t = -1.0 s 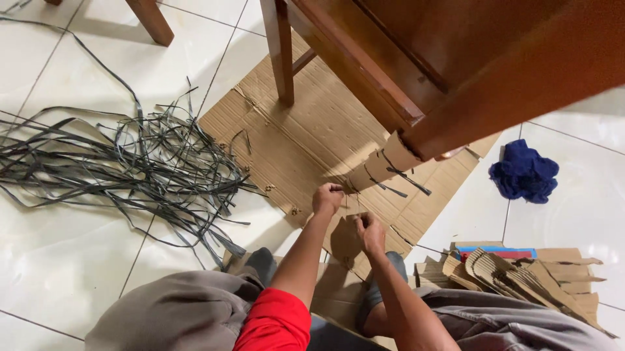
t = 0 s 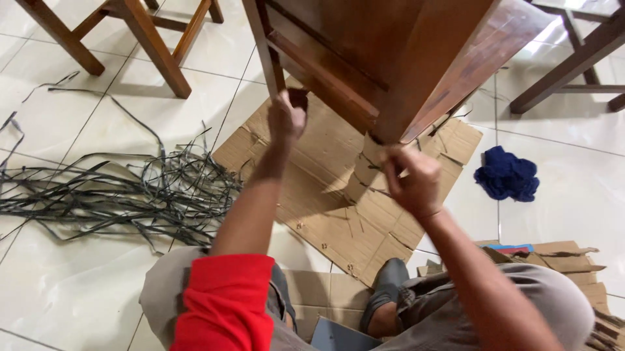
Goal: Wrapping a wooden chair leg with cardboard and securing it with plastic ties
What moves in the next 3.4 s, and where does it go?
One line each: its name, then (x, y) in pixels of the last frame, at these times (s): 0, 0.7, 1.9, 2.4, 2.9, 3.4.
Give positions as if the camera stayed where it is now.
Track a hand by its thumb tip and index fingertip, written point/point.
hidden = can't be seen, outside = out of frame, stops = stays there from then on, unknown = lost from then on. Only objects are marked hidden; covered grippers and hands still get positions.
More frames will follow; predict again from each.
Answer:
wooden chair with cardboard-wrapped leg: (381, 68) (362, 44) (362, 34) (384, 31) (396, 50) (405, 61)
large flat cardboard sheet: (337, 185) (337, 185) (348, 169) (360, 162) (364, 178) (363, 185)
left hand: (300, 110)/(295, 102) outside outside/(257, 13) (286, 28)/(276, 41) (322, 83)/(322, 83) (364, 113)/(362, 113)
right hand: (383, 157)/(382, 155) (420, 102)/(412, 93) (487, 47)/(465, 46) (530, 28)/(488, 38) (528, 46)/(530, 37) (499, 51)/(527, 41)

